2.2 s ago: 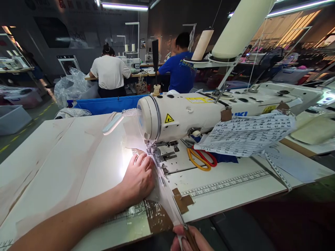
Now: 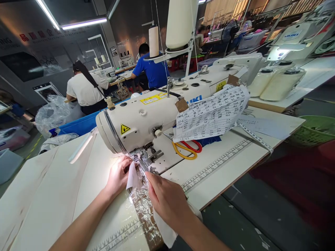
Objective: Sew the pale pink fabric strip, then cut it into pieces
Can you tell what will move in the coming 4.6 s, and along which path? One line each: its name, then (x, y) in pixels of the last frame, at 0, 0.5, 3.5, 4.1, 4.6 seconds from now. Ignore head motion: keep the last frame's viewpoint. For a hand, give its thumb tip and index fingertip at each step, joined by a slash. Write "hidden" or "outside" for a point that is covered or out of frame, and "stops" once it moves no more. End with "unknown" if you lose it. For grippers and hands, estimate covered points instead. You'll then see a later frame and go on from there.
pale pink fabric strip: (135, 178) (136, 178) (159, 221) (154, 216) (148, 210)
slim metal snips with brown handle: (145, 174) (144, 173) (173, 212) (163, 200) (157, 191)
left hand: (137, 164)/(136, 168) (136, 163)/(133, 169) (133, 175)/(142, 171) stops
right hand: (154, 183)/(147, 177) (154, 185)/(145, 174) (170, 216)/(163, 210) (166, 205)/(157, 194) (162, 196)/(152, 187)

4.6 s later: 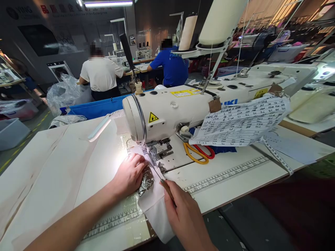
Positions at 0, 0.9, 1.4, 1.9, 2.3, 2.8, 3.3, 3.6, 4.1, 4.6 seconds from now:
pale pink fabric strip: (154, 201) (144, 205) (150, 195) (146, 185) (145, 184) (145, 184) (144, 183) (146, 185) (155, 199) (157, 200)
slim metal snips with brown handle: (165, 186) (152, 196) (166, 187) (155, 169) (155, 169) (152, 166) (152, 166) (153, 169) (163, 188) (176, 214)
left hand: (142, 167)/(150, 165) (146, 165)/(145, 165) (144, 154)/(144, 159) (144, 153)/(142, 159) (145, 153)/(143, 159) (146, 156)/(143, 158) (144, 155)/(143, 157) (142, 157)/(145, 161) (143, 171)/(152, 162) (144, 171)/(151, 163)
right hand: (171, 191)/(161, 181) (152, 200)/(144, 191) (165, 189)/(160, 181) (163, 173)/(158, 173) (161, 172)/(156, 172) (160, 175)/(156, 172) (160, 175)/(157, 176) (163, 179)/(158, 172) unknown

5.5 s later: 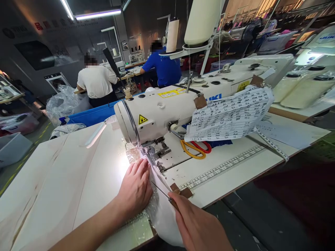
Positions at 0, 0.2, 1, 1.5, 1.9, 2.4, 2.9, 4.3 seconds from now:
pale pink fabric strip: (160, 197) (159, 196) (151, 191) (154, 185) (152, 174) (137, 159) (131, 154) (124, 147)
slim metal snips with brown handle: (171, 202) (169, 199) (162, 190) (165, 194) (182, 189) (183, 190) (184, 191) hidden
left hand: (148, 181)/(150, 167) (148, 180)/(150, 166) (141, 168)/(145, 159) (147, 179)/(151, 166) (151, 182)/(152, 168) (151, 182)/(152, 169) (150, 181)/(153, 170) (144, 170)/(145, 171)
right hand: (183, 207)/(169, 195) (181, 204)/(167, 192) (173, 196)/(160, 186) (173, 200)/(162, 190) (184, 193)/(177, 183) (184, 193)/(177, 183) (182, 192)/(176, 185) (150, 180)/(145, 174)

